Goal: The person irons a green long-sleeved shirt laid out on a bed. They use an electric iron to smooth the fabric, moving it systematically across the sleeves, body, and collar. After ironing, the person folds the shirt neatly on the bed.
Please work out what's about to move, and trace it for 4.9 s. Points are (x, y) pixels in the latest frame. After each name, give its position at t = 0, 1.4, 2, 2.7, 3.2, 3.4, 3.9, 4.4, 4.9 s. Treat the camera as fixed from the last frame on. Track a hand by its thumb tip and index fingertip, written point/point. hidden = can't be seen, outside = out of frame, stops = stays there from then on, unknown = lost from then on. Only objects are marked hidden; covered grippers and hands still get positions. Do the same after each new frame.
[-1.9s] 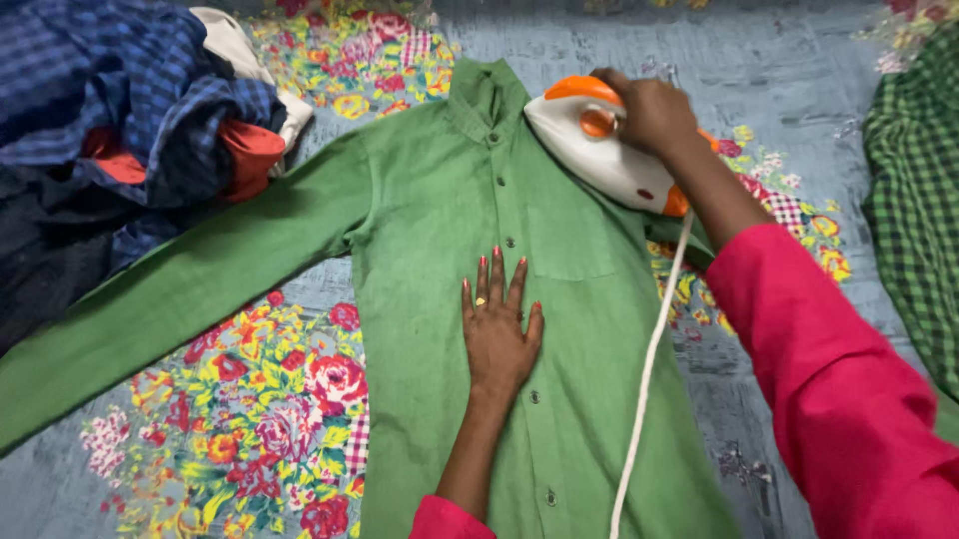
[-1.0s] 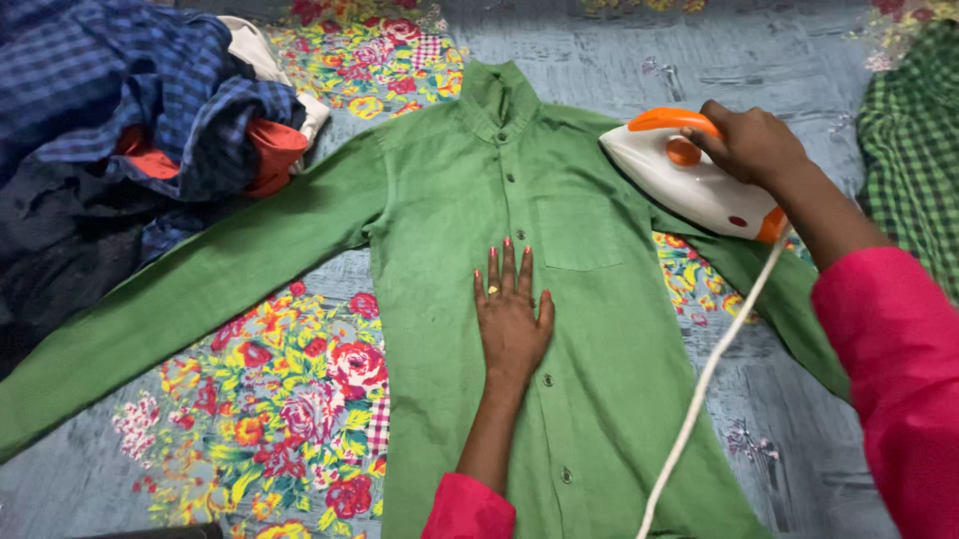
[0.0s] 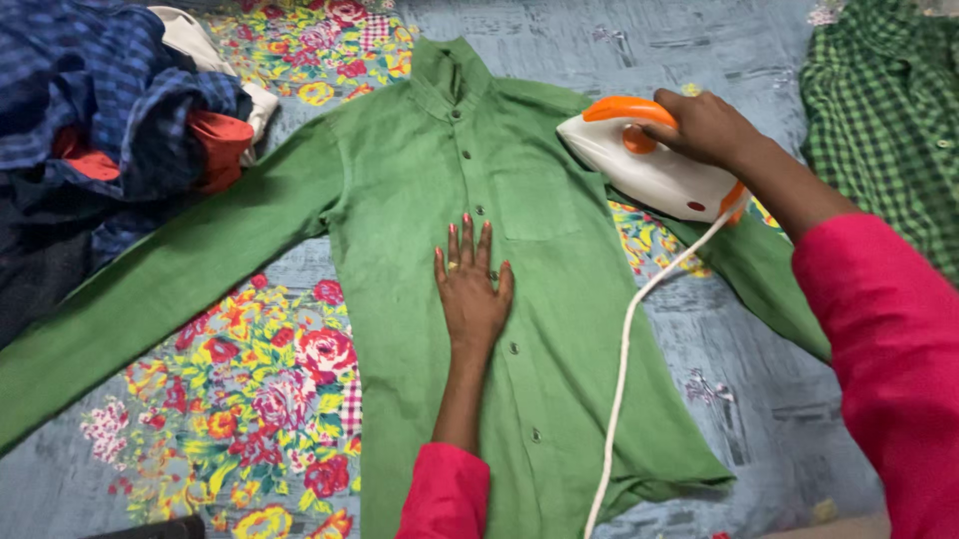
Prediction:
white and orange electric iron: (650, 160) (661, 183) (689, 194) (882, 327) (795, 267) (760, 243) (843, 299) (740, 233) (711, 211)
left hand: (507, 265)/(484, 220) (502, 284)/(487, 243) (499, 283)/(487, 244) (494, 286)/(485, 246) (496, 288)/(481, 248) (497, 290)/(481, 249) (500, 291)/(483, 250) stops
right hand: (642, 131)/(658, 113) (649, 149)/(671, 131) (679, 163)/(699, 141) (894, 295)/(918, 283) (791, 230)/(815, 212) (759, 208)/(782, 181) (846, 266)/(867, 251) (733, 198)/(761, 179) (699, 175)/(721, 151)

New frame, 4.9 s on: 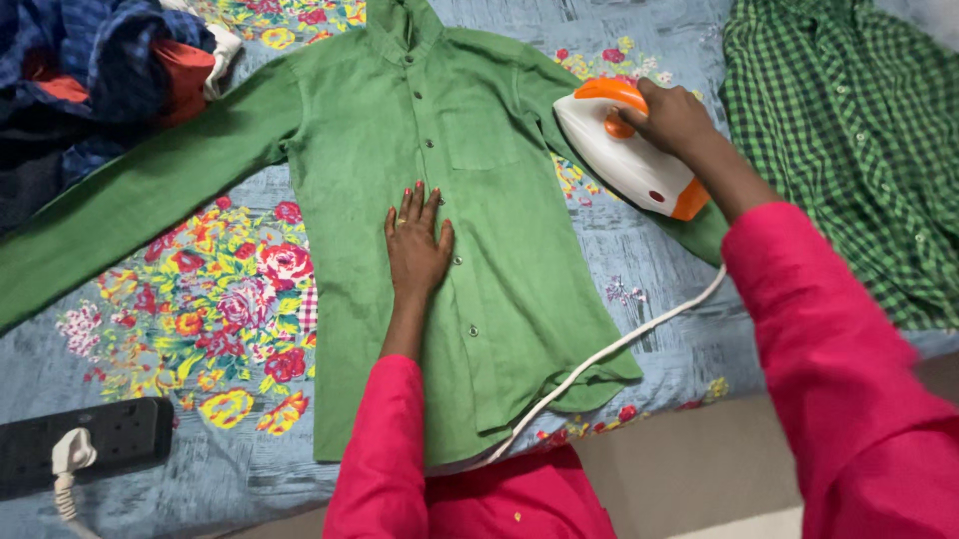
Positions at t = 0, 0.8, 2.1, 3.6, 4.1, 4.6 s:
white and orange electric iron: (629, 148) (761, 246) (543, 83) (510, 227) (529, 289) (492, 187)
left hand: (445, 223)/(431, 189) (434, 227)/(426, 195) (444, 236)/(430, 197) (449, 257)/(426, 217) (448, 275)/(424, 233) (449, 277)/(423, 235)
right hand: (616, 114)/(636, 95) (757, 214)/(780, 197) (527, 50)/(551, 34) (482, 176)/(517, 161) (503, 244)/(537, 233) (470, 143)/(502, 131)

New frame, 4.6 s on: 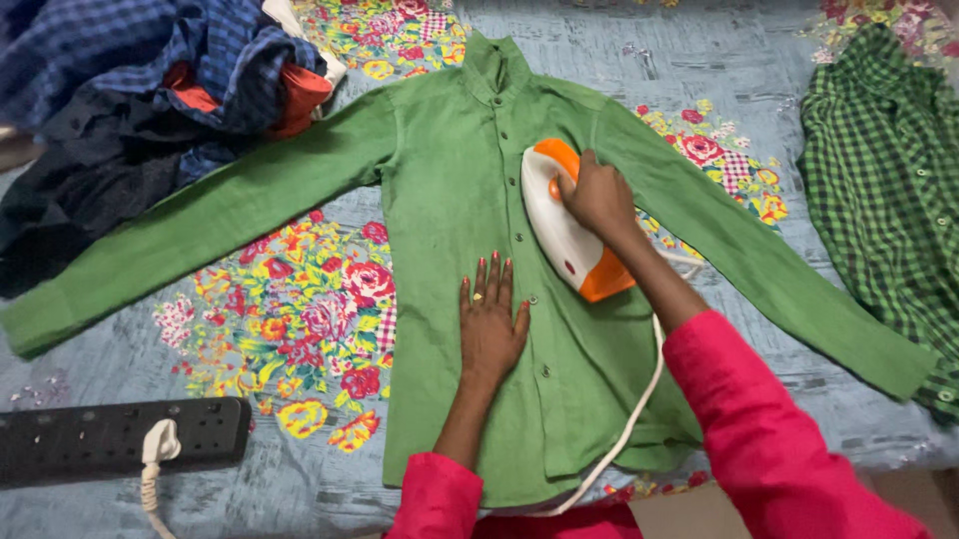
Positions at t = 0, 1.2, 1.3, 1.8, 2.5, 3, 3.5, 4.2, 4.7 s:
white and orange electric iron: (572, 220) (564, 189) (568, 204) (603, 308) (586, 209) (582, 160) (585, 175) (587, 270) (615, 377)
left hand: (524, 303)/(505, 259) (527, 299)/(505, 256) (526, 299)/(505, 257) (523, 298)/(505, 259) (523, 299)/(508, 256) (526, 304)/(510, 259) (529, 298)/(511, 255) (528, 312)/(523, 260) (523, 313)/(524, 264)
right hand: (559, 176)/(589, 168) (553, 141)/(583, 132) (555, 159)/(586, 144) (587, 263)/(620, 255) (580, 152)/(606, 161) (575, 112)/(602, 110) (576, 130)/(604, 127) (574, 222)/(604, 214) (601, 329)/(630, 331)

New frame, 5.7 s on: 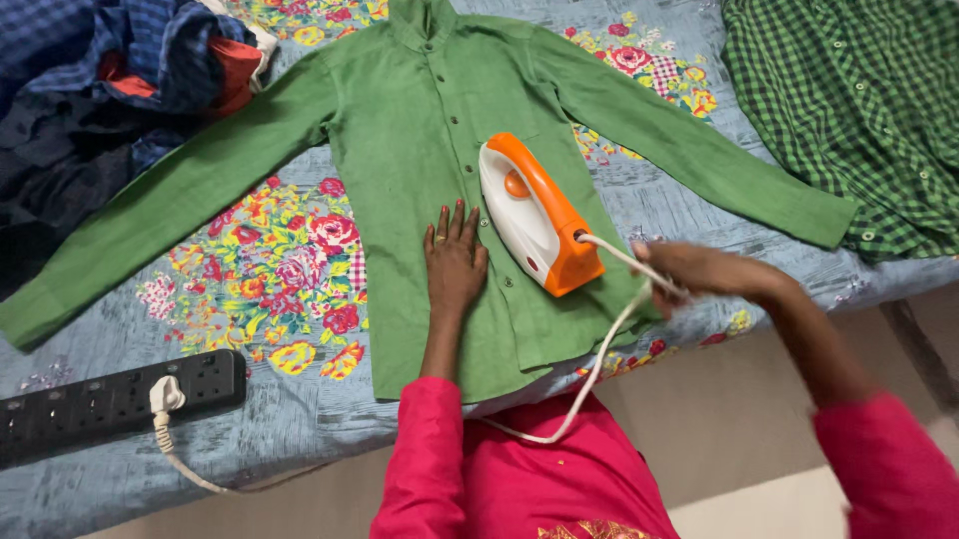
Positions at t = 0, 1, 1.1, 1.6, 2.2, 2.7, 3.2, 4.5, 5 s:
white and orange electric iron: (536, 214) (550, 250) (562, 271) (546, 239) (557, 257) (594, 243) (569, 190) (569, 136) (527, 93)
right hand: (642, 250)/(644, 286) (527, 209)/(518, 170) (540, 234)/(529, 192) (520, 198)/(509, 158) (532, 216)/(525, 174) (577, 199)/(572, 157) (554, 152)/(547, 109) (555, 95)/(543, 56) (512, 44)/(507, 9)

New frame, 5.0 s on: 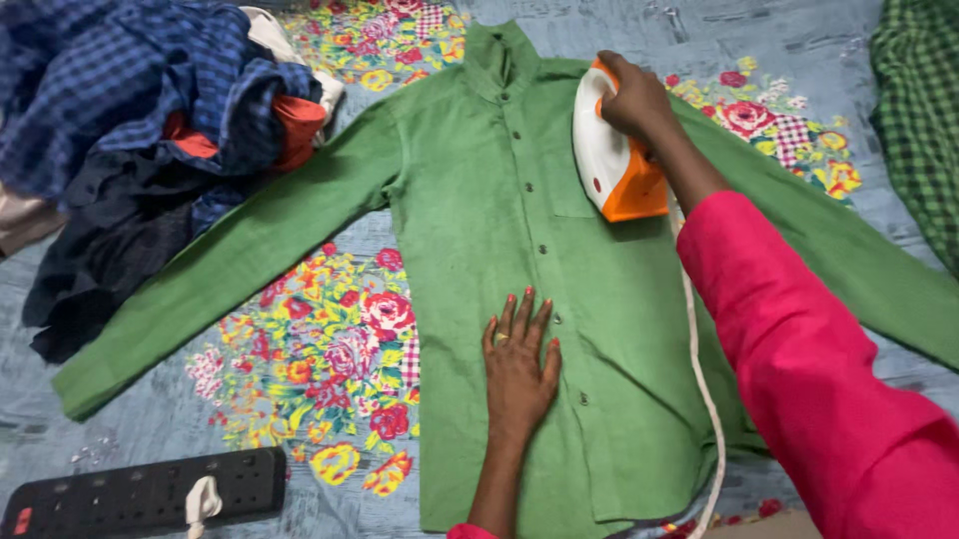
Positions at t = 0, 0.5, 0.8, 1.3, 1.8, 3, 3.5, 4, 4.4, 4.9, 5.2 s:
white and orange electric iron: (617, 144) (634, 191) (638, 280) (700, 505) (644, 339) (686, 527) (527, 420) (496, 279) (479, 189) (475, 162) (476, 199)
left hand: (554, 342)/(545, 298) (557, 339)/(548, 298) (552, 339)/(544, 295) (468, 357)/(432, 317) (469, 396)/(427, 358) (466, 394)/(426, 354) (460, 380)/(423, 340) (462, 330)/(420, 295) (460, 327)/(417, 290) stops
right hand: (607, 89)/(605, 48) (626, 143)/(622, 97) (619, 234)/(608, 184) (672, 448)/(652, 385) (620, 294)/(608, 239) (647, 476)/(637, 400) (494, 374)/(475, 318) (475, 234)/(461, 184) (454, 143)/(438, 99) (454, 115)/(440, 71) (456, 160)/(440, 112)

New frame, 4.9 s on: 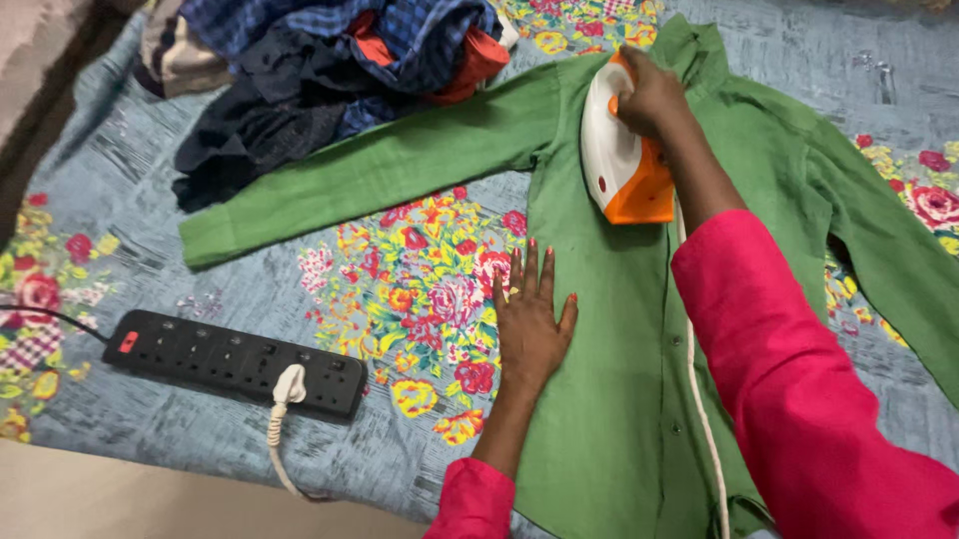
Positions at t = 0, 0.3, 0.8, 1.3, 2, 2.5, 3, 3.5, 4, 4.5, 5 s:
white and orange electric iron: (625, 142) (614, 180) (615, 261) (587, 156) (594, 132) (621, 217) (645, 166) (645, 134) (644, 193) (628, 311) (640, 524)
left hand: (575, 300)/(546, 250) (574, 294)/(545, 250) (561, 301)/(541, 246) (575, 304)/(538, 251) (570, 301)/(538, 252) (573, 308)/(545, 261) (575, 310)/(551, 261) (576, 308)/(549, 258) (568, 289)/(551, 243) (560, 290)/(548, 247) (556, 343)/(537, 296)
right hand: (624, 88)/(627, 38) (611, 134)/(613, 81) (604, 213)/(600, 156) (591, 103)/(598, 55) (614, 80)/(629, 26) (634, 172)/(648, 112) (656, 107)/(656, 61) (648, 80)/(651, 35) (648, 142)/(667, 84) (626, 260)/(640, 203) (611, 461)/(609, 392)

